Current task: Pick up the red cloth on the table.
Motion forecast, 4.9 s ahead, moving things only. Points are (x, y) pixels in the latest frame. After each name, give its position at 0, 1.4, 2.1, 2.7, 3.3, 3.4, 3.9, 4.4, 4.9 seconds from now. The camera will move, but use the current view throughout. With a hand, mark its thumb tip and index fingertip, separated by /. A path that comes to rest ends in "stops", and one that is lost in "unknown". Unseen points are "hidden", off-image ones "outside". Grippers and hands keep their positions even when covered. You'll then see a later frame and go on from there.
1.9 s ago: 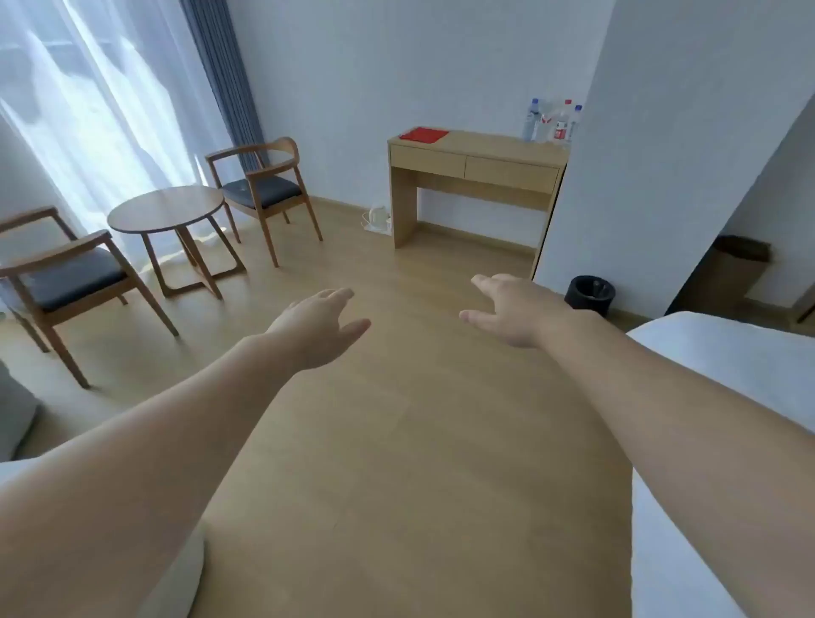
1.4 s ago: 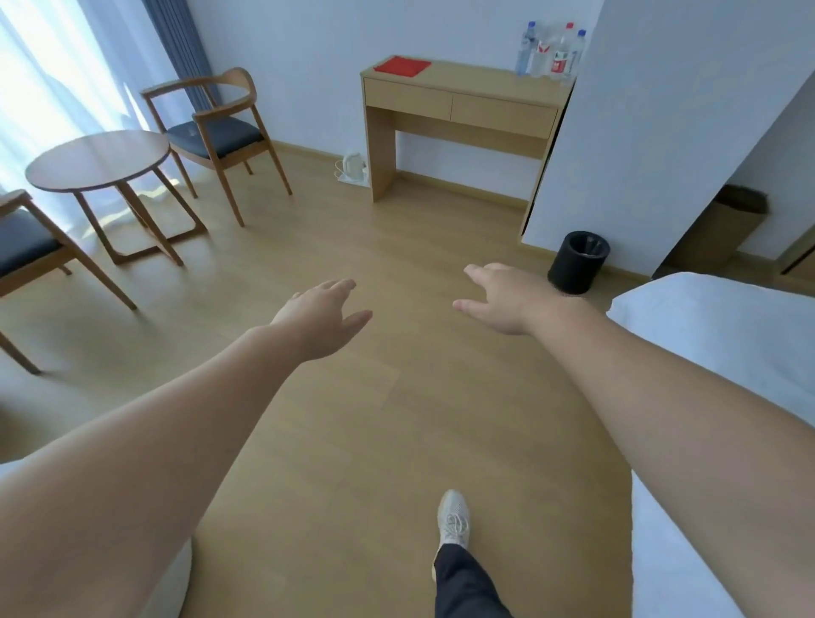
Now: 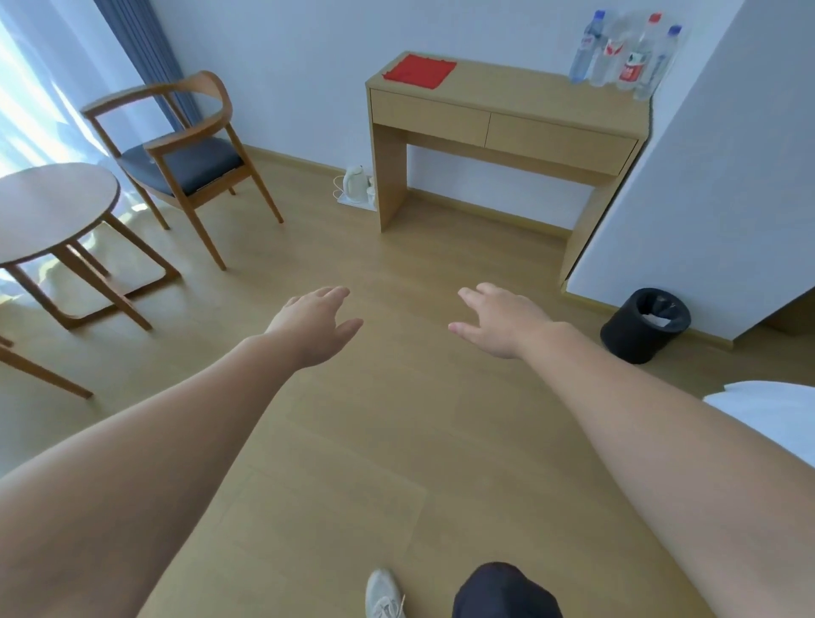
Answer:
red cloth: (420, 71) (420, 71) (420, 71) (420, 71) (420, 71) (420, 71) (420, 71) (420, 72) (405, 19)
left hand: (360, 318)/(345, 286) (385, 122)/(374, 112) (371, 75)/(365, 68) (388, 46)/(382, 41) (380, 37)/(379, 34) (383, 39)/(384, 36) (403, 60)/(407, 57) (407, 66)/(409, 69) (387, 8)/(389, 11)
right hand: (452, 322)/(462, 286) (438, 120)/(444, 107) (416, 80)/(424, 73) (422, 52)/(428, 48) (408, 46)/(417, 41) (410, 50)/(420, 45) (425, 69)/(430, 64) (432, 73)/(432, 77) (420, 17)/(419, 21)

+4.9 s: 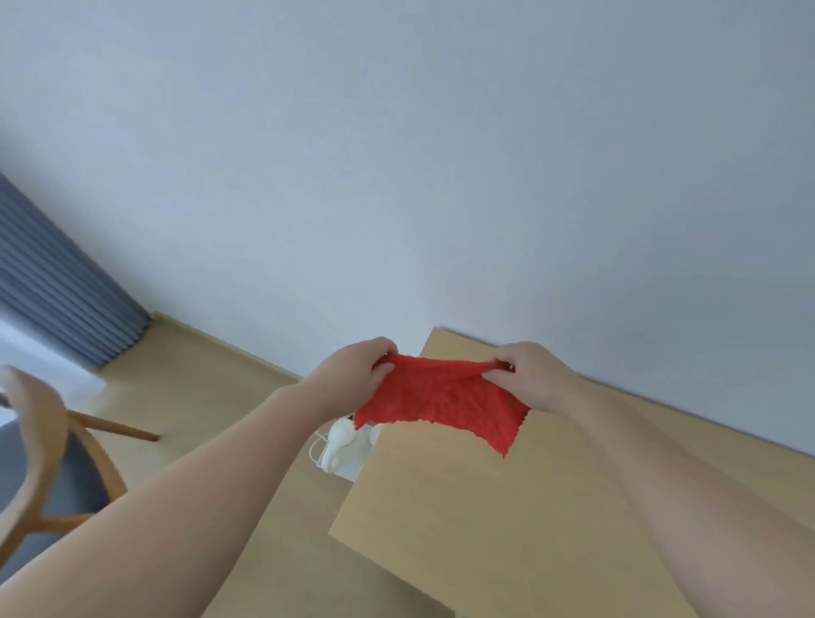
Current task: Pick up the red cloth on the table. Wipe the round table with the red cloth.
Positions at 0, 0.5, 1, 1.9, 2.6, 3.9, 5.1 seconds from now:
red cloth: (441, 392) (264, 415) outside hidden outside outside outside
left hand: (387, 360)/(393, 361) (174, 413)/(164, 428) outside unknown
right hand: (486, 371)/(482, 379) (330, 367)/(328, 370) outside unknown

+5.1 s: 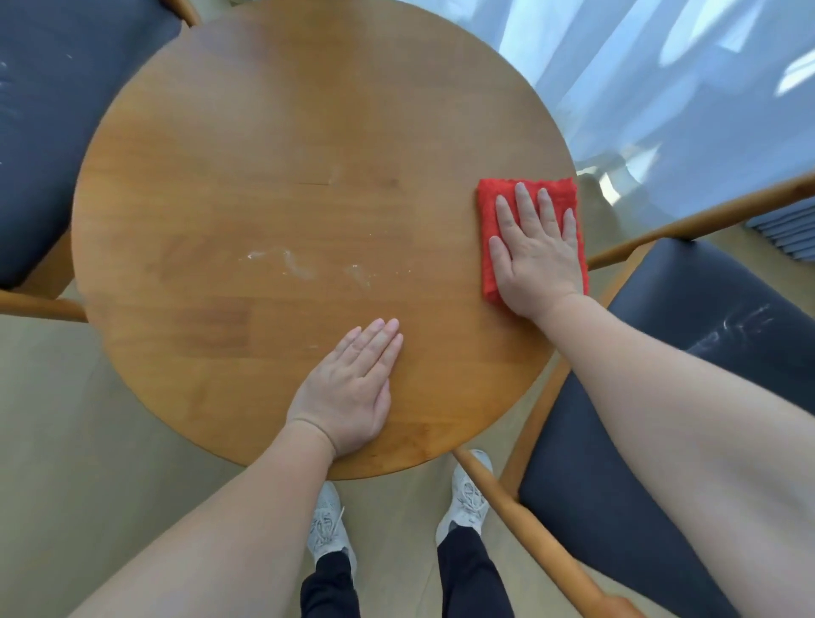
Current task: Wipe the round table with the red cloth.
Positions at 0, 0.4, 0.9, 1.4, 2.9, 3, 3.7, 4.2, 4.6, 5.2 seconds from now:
red cloth: (531, 240) (532, 219) (461, 360) (415, 401) (351, 247) (344, 268) (323, 421) (292, 371) (284, 257) (275, 179)
left hand: (385, 373)/(393, 334) (383, 374)/(394, 335) (379, 376)/(389, 337) (225, 385)/(219, 351) (221, 387)/(221, 343) (221, 387)/(221, 343) (222, 387)/(226, 343) (145, 385)/(137, 349) (165, 389)/(140, 351) (157, 385)/(135, 351)
right hand: (493, 238)/(500, 198) (492, 219)/(499, 177) (421, 375)/(424, 331) (374, 423)/(377, 374) (309, 259)/(308, 216) (302, 278)/(301, 235) (284, 444)/(285, 393) (254, 391)/(245, 349) (245, 269)/(239, 227) (230, 187)/(224, 146)

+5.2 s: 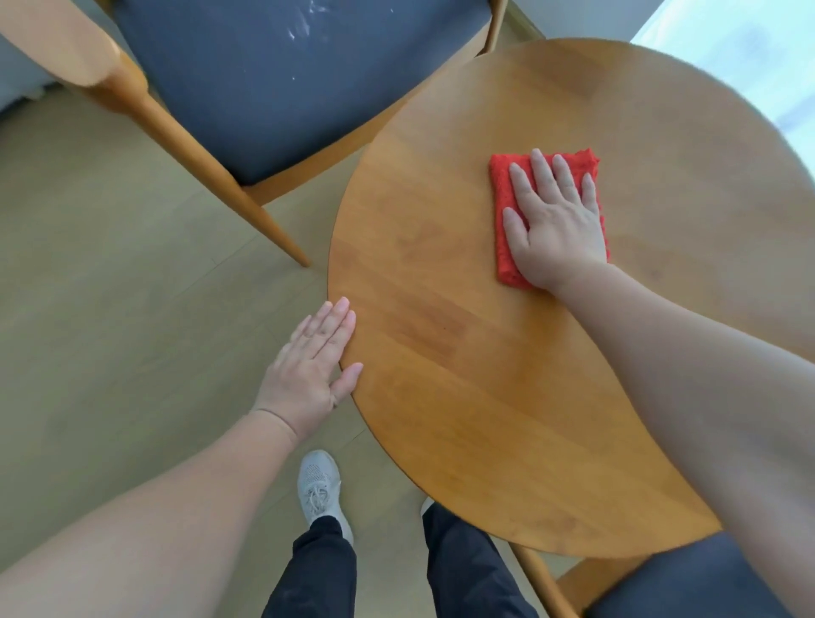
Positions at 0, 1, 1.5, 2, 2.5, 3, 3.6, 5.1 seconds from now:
red cloth: (549, 217) (382, 345) (400, 237) (404, 200) (480, 127) (563, 87) (584, 158) (668, 118)
left hand: (361, 352)/(347, 307) (290, 330)/(294, 291) (300, 309)/(300, 270) (346, 322)/(340, 283) (430, 226)/(415, 178) (448, 213)/(429, 165) (447, 217)/(426, 172) (501, 243)/(487, 205)
right hand: (507, 205)/(515, 163) (338, 356)/(339, 310) (361, 239)/(358, 198) (361, 200)/(358, 160) (443, 115)/(444, 76) (531, 67)/(537, 31) (546, 143)/(554, 103) (638, 95)/(651, 59)

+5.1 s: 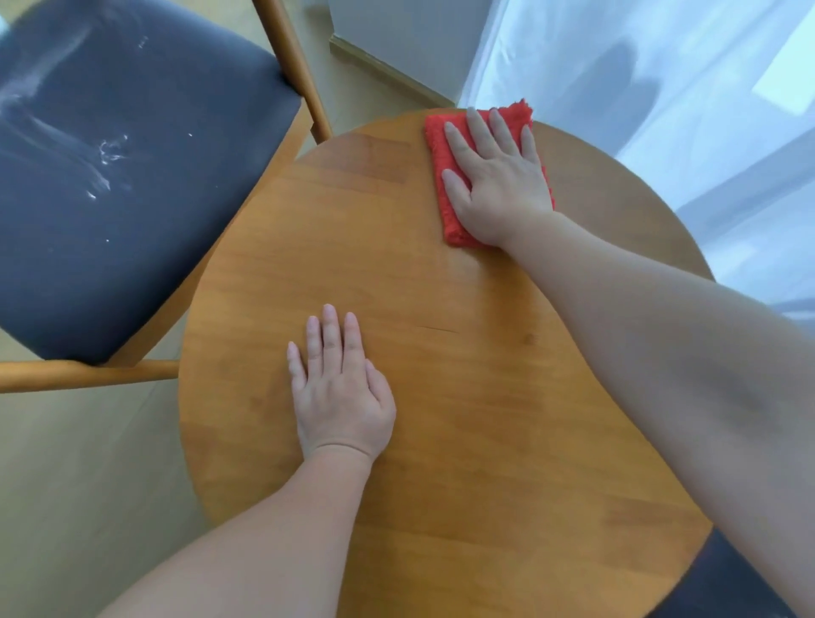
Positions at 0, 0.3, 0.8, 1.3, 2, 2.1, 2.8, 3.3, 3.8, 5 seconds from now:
red cloth: (486, 175) (526, 252) (561, 348) (555, 242) (583, 206) (597, 230) (654, 437) (659, 343) (640, 232) (689, 453)
left hand: (363, 361)/(341, 319) (362, 360)/(340, 313) (361, 360)/(338, 312) (363, 362)/(338, 313) (362, 363)/(339, 316) (363, 363)/(339, 314) (371, 363)/(365, 319) (506, 393)/(490, 337) (500, 392)/(486, 343) (503, 392)/(492, 337)
right hand: (446, 166)/(449, 121) (485, 244)/(492, 197) (522, 349)/(533, 296) (511, 241)/(526, 192) (543, 203)/(561, 156) (559, 228)/(578, 181) (609, 429)/(641, 377) (614, 331)/(641, 280) (601, 220)/(622, 171) (675, 446)/(738, 426)

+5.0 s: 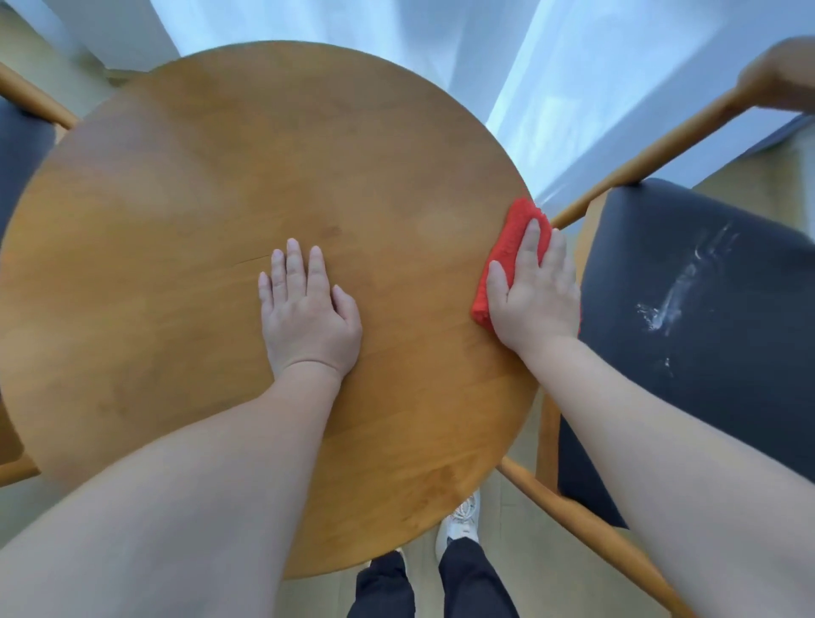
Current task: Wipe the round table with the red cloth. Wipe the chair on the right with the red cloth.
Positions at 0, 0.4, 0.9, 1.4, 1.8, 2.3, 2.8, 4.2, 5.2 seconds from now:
red cloth: (512, 260) (522, 366) (694, 504) outside outside (730, 232) (653, 212) (622, 300) (634, 243)
left hand: (333, 285)/(305, 244) (359, 297)/(348, 265) (674, 465)/(656, 417) outside outside (671, 352)/(646, 329) (669, 448)/(642, 419) (641, 427)/(624, 366) (633, 423)/(619, 364)
right hand: (495, 258)/(537, 219) (536, 337)/(567, 313) (712, 434)/(657, 414) outside outside (751, 241)/(739, 225) (642, 234)/(629, 206) (633, 305)/(616, 304) (656, 257)/(635, 239)

